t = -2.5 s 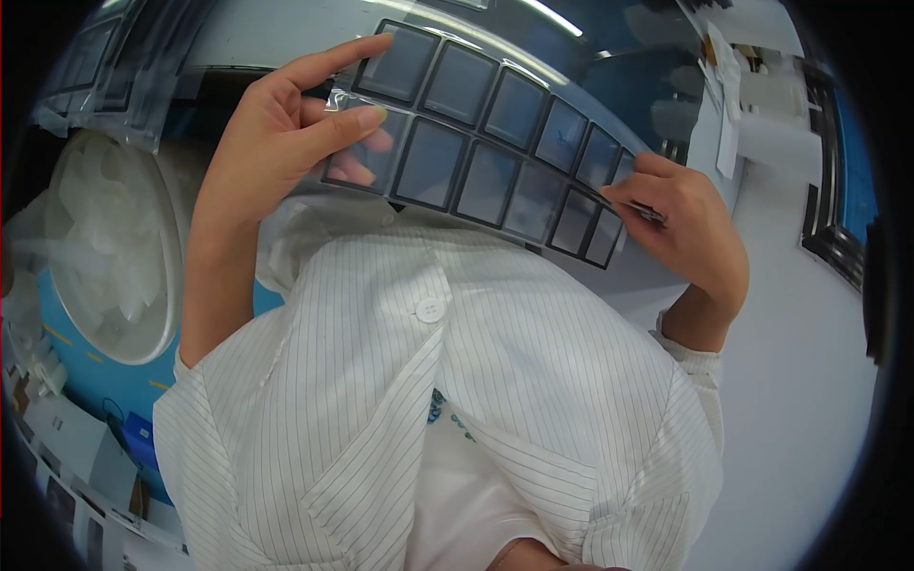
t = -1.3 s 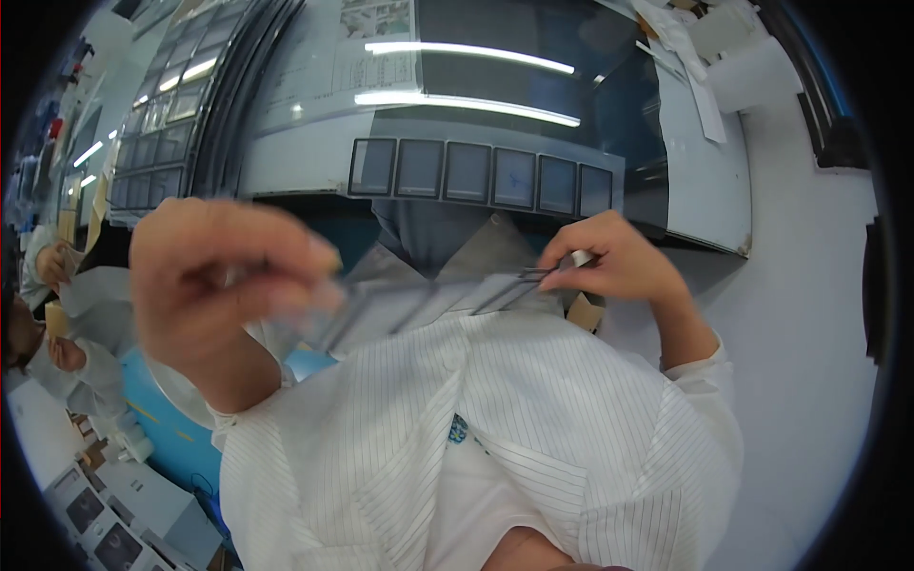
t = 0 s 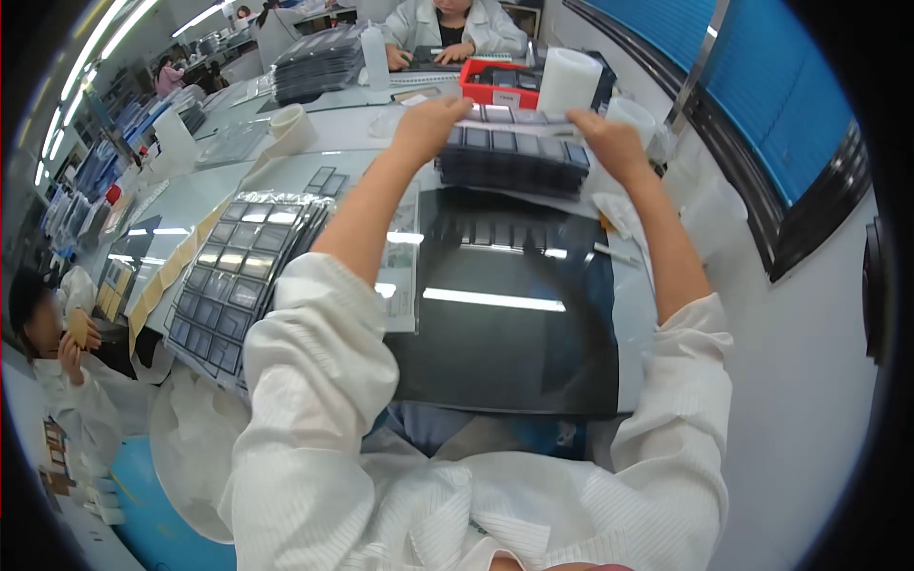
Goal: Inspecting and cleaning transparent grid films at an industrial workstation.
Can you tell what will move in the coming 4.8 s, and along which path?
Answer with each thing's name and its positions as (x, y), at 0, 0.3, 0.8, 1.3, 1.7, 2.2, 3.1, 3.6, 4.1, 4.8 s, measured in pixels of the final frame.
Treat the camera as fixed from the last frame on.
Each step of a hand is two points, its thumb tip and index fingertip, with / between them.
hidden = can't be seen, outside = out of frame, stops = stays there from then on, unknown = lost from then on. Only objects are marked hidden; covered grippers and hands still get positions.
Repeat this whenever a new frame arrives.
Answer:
single-row film strip with black frames: (517, 116) (511, 135) (506, 136) (506, 136) (506, 136) (506, 136) (506, 136) (506, 136) hidden hidden
transparent three-row grid film sheet: (237, 271) (237, 271) (237, 271) (221, 268) (217, 267) (241, 269) (279, 311) (478, 346) (500, 377) (504, 386)
slim metal tweezers with white grip: (577, 131) (555, 174) (509, 258) (466, 263) (460, 261) (463, 262) (374, 227) (578, 272) (596, 316) (601, 312)
left hand: (461, 122)/(467, 104) (481, 165)/(466, 117) (300, 266)/(294, 255) (316, 206)/(305, 197) (307, 204)/(301, 201) (278, 178)/(271, 180) (216, 318)/(177, 320) (392, 360)/(399, 380) (408, 357)/(405, 370) (405, 364)/(401, 377)
right hand: (586, 140)/(572, 124) (576, 167)/(568, 152) (510, 262)/(503, 253) (458, 269)/(467, 259) (456, 267)/(463, 257) (456, 268)/(461, 258) (346, 234)/(341, 239) (570, 265)/(585, 285) (587, 318)/(596, 338) (601, 322)/(615, 346)

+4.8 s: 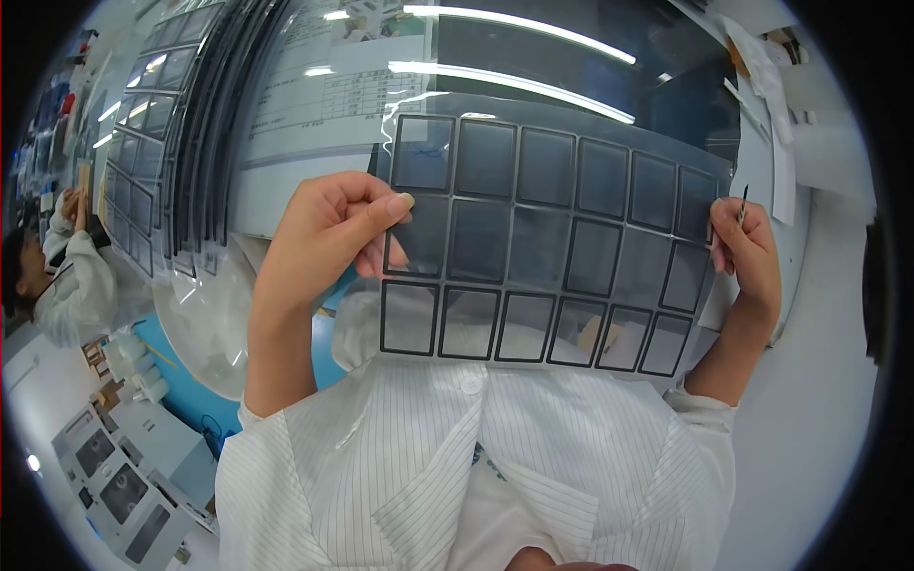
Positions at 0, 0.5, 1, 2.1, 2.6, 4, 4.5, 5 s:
transparent three-row grid film sheet: (563, 250) (563, 254) (561, 247) (539, 236) (521, 237) stops
white wiping cloth: (757, 67) (757, 67) (757, 67) (757, 67) (741, 65) (468, 179) (431, 208) (645, 37)
slim metal tweezers with white grip: (743, 208) (745, 211) (743, 211) (718, 203) (707, 238) stops
left hand: (406, 201)/(400, 220) (404, 200)/(401, 220) (408, 199)/(404, 213) (438, 222)/(448, 194) (408, 219)/(409, 207) (376, 167)/(375, 140) (353, 159)/(351, 138) (349, 159)/(355, 146)
right hand: (715, 199)/(718, 239) (718, 203)/(722, 246) (715, 202)/(719, 245) (727, 201)/(746, 209) (756, 69)/(759, 65) (455, 163)/(446, 150) (460, 191)/(445, 180) outside

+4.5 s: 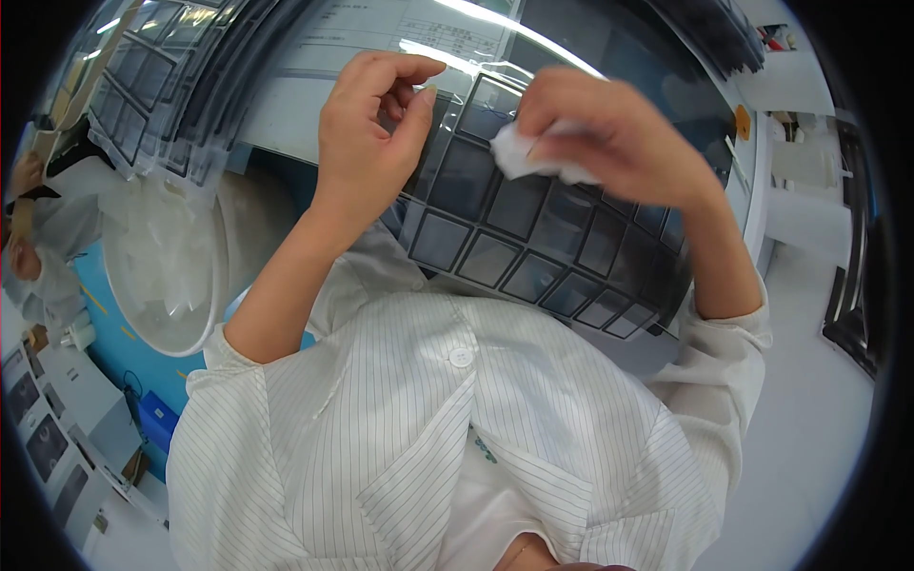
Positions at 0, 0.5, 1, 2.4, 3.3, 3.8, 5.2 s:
white wiping cloth: (531, 154) (711, 83) (650, 202) (656, 239) (630, 216) (628, 236) (692, 317)
left hand: (428, 94)/(438, 71) (425, 92)/(438, 80) (434, 99)/(448, 88) (443, 116)/(456, 98) (452, 117)/(463, 102) (454, 116)/(461, 102) (379, 164)/(370, 179)
right hand: (542, 152)/(534, 137) (726, 19)/(736, 23) (630, 196)/(632, 179) (635, 214)/(645, 202) (620, 239)/(614, 211) (610, 208)/(629, 194) (709, 324)/(718, 293)

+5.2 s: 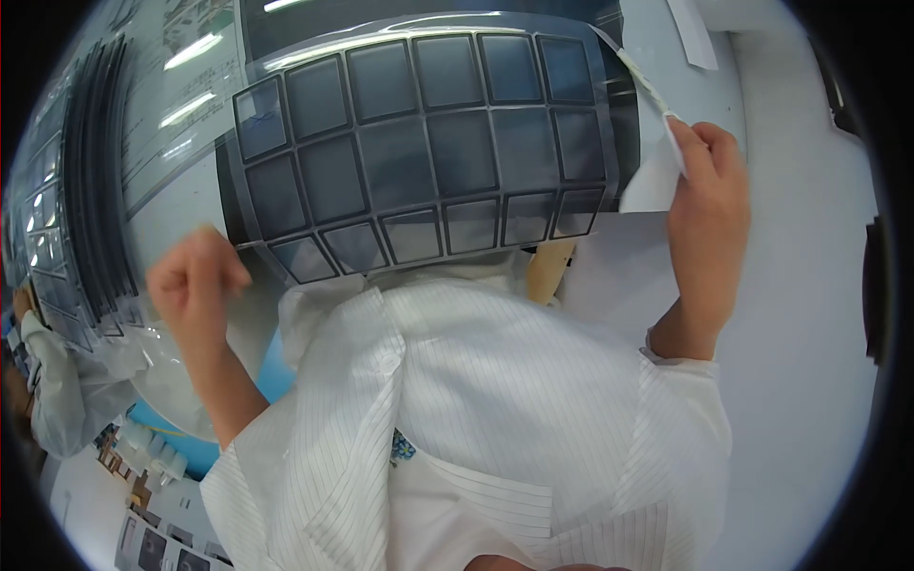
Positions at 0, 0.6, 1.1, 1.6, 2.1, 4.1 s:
transparent three-row grid film sheet: (428, 157) (436, 144) (442, 142) (443, 136) (409, 161) (367, 180)
white wiping cloth: (657, 168) (586, 195) (633, 178) (643, 235) (669, 2) (669, 2)
slim metal tweezers with white grip: (640, 80) (640, 80) (640, 80) (640, 80) (618, 50) (622, 13)
left hand: (214, 240)/(225, 251) (283, 269)/(311, 308) (305, 284)/(315, 313) (283, 258)/(311, 296) (248, 241)/(272, 254) (176, 217)/(205, 252)
right hand: (690, 165)/(677, 122) (604, 217)/(578, 179) (646, 192)/(617, 148) (670, 235)/(672, 211) (641, 32)/(641, 22) (573, 27)/(599, 68)

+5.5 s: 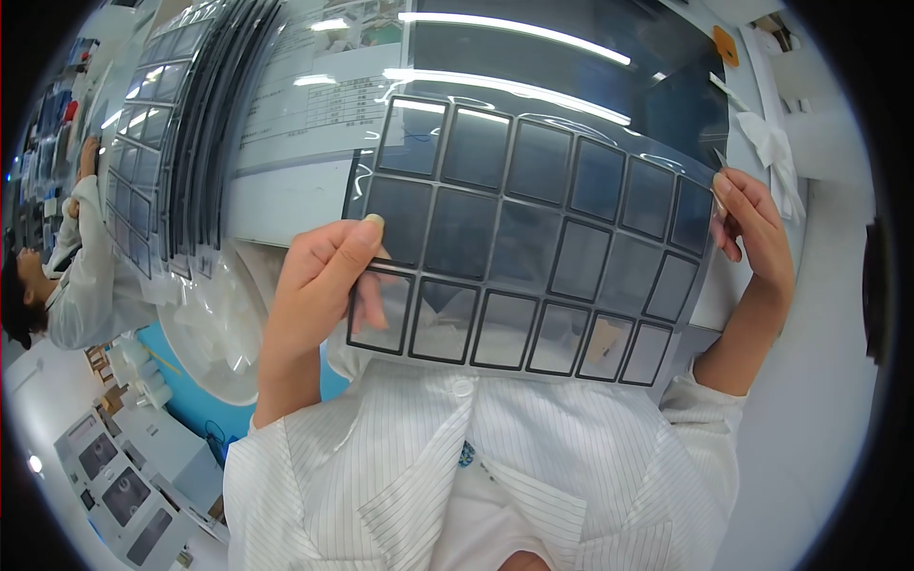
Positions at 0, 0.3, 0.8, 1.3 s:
transparent three-row grid film sheet: (554, 251) (554, 243) (555, 236) (590, 227)
slim metal tweezers with white grip: (723, 166) (723, 165) (698, 152) hidden
left hand: (367, 224)/(385, 266) (389, 221)/(399, 264) (408, 260)/(392, 276) (433, 261)/(414, 280)
right hand: (719, 174)/(725, 212) (724, 170)/(725, 206) (713, 162)/(694, 166) (738, 151)/(717, 148)

